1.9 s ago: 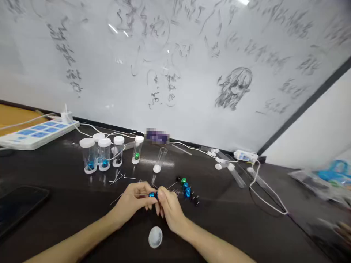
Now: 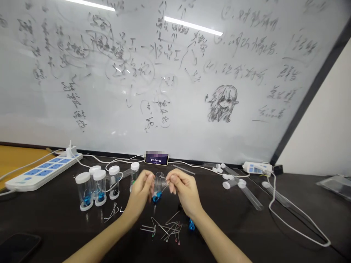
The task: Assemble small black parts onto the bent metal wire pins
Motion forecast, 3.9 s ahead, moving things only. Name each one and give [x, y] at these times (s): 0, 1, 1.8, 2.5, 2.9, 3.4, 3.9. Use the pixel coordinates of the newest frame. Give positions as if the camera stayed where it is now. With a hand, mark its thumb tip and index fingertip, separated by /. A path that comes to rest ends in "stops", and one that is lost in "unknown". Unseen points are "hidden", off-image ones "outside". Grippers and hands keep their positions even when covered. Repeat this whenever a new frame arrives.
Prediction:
blue metal part with wire pin: [157, 197] [161, 186] [156, 186] [151, 194] stops
clear tube with white base: [159, 180] [160, 193] [158, 196] [153, 187] stops
left hand: [153, 175]/[155, 181] [164, 190]/[163, 178] [167, 197]/[166, 188] [157, 188]/[155, 179] [156, 184]/[155, 179] [155, 201]/[153, 186] [134, 216]/[136, 211]
right hand: [170, 174]/[165, 181] [166, 175]/[162, 183] [160, 185]/[160, 195] [128, 239]/[122, 230] [123, 259]/[121, 238] [129, 253]/[121, 237] [171, 217]/[167, 210]

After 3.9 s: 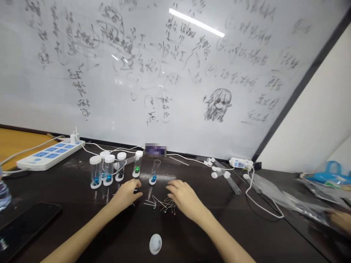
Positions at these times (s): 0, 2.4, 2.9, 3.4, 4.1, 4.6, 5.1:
clear tube with white base: [155, 172] [155, 172] [155, 172] [155, 172] [163, 176] stops
white tube cap: hidden [179, 176] [179, 176] [179, 173] [167, 168] stops
right hand: [171, 194]/[167, 189] [179, 177]/[177, 172] [179, 177]/[177, 174] [178, 171]/[178, 171] [170, 169]/[163, 164] stops

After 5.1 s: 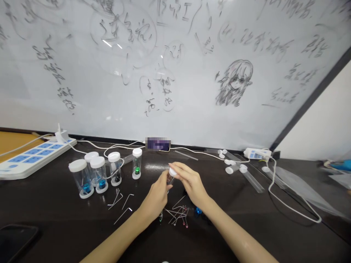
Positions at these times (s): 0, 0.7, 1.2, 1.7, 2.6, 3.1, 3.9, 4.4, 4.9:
clear tube with white base: [169, 180] [170, 179] [171, 178] [170, 179] [127, 180] [125, 177] stops
white tube cap: [173, 172] [173, 171] [174, 170] [172, 171] hidden hidden [123, 162] stops
clear tube with white base: [233, 169] [233, 169] [233, 169] [233, 169] [231, 168] [230, 167] [163, 184] stops
left hand: [168, 186]/[175, 171] [168, 185]/[176, 172] [170, 185]/[176, 172] [169, 185]/[176, 171] [135, 170]/[139, 161] [132, 167]/[131, 159] [126, 215]/[133, 210] [121, 206]/[126, 203] [117, 200]/[121, 202]
right hand: [178, 173]/[168, 165] [177, 172]/[169, 165] [178, 171]/[171, 165] [178, 173]/[169, 165] [221, 162]/[226, 163] [228, 171]/[231, 168] [163, 195]/[160, 183] [192, 188]/[192, 189] [180, 193]/[179, 194]

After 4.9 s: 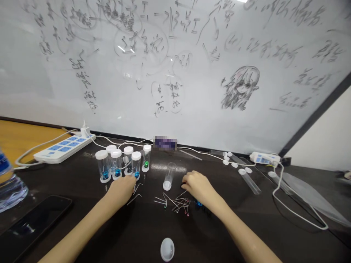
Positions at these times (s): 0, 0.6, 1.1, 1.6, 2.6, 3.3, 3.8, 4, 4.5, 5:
clear tube with white base: [250, 182] [250, 182] [250, 182] [250, 182] [250, 182] [189, 170] [209, 153] [207, 195] stops
bent wire pin with green tip: [166, 202] [166, 202] [166, 200] [163, 203] [154, 213] [168, 224] stops
small metal hex key: [138, 186] [143, 183] [147, 181] [152, 179] [151, 177] [150, 174] [150, 175] [150, 174] [164, 185] [167, 186]
left hand: [129, 187]/[132, 189] [128, 189]/[138, 185] [141, 184]/[144, 188] [152, 184]/[151, 184] [153, 182]/[150, 182] [153, 179]/[149, 180] [152, 180]/[150, 181] [153, 180]/[150, 181] [161, 187]/[162, 188] [163, 190]/[165, 191]
right hand: [183, 186]/[183, 187] [174, 198]/[175, 198] [175, 196]/[173, 201] [162, 205]/[165, 204] [161, 213]/[163, 220] [186, 180]/[188, 173] [210, 158]/[208, 156] [204, 158]/[206, 153] [168, 186]/[167, 179] [173, 183]/[174, 191]

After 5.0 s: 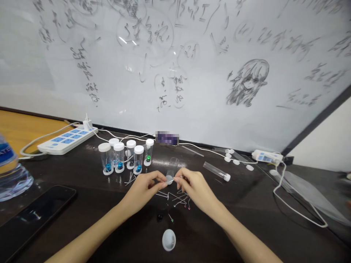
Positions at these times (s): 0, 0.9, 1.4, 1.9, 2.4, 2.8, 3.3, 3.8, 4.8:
small metal hex key: [171, 180] [180, 172] [180, 224] [170, 230] [169, 237] [168, 239] [169, 240] [169, 243] [167, 242]
left hand: [166, 184]/[168, 185] [164, 181]/[164, 190] [171, 256]/[166, 233] [161, 249]/[168, 240] [162, 253]/[166, 245] [164, 250]/[168, 244] [165, 249]/[166, 242] [163, 247]/[165, 241] [163, 256]/[162, 237]
right hand: [176, 178]/[177, 185] [187, 170]/[185, 178] [189, 217]/[183, 221] [182, 225]/[174, 231] [176, 233]/[173, 249] [175, 233]/[172, 248] [174, 234]/[171, 245] [173, 234]/[177, 244] [171, 241]/[176, 252]

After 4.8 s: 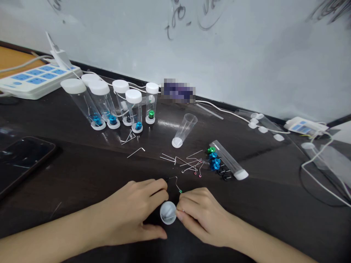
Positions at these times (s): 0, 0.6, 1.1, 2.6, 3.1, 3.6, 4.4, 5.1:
bent wire pin with green tip: [178, 185] [178, 185] [178, 185] [178, 185] [178, 185] [178, 185] [178, 185] [170, 174]
small metal hex key: [173, 212] [184, 208] [175, 210] [174, 219] hidden hidden [177, 210] [192, 204]
left hand: [168, 230]/[167, 208] [160, 200]/[159, 200] [168, 228]/[168, 215] [169, 227]/[167, 215] [165, 221]/[165, 213] [166, 215]/[165, 209] [172, 232]/[168, 199] [168, 184]/[168, 181]
right hand: [178, 213]/[183, 222] [182, 208]/[180, 213] [182, 211]/[176, 213] [181, 222]/[176, 224] [181, 219]/[174, 222] [184, 221]/[170, 212] [186, 209]/[184, 214] [200, 202]/[197, 207]

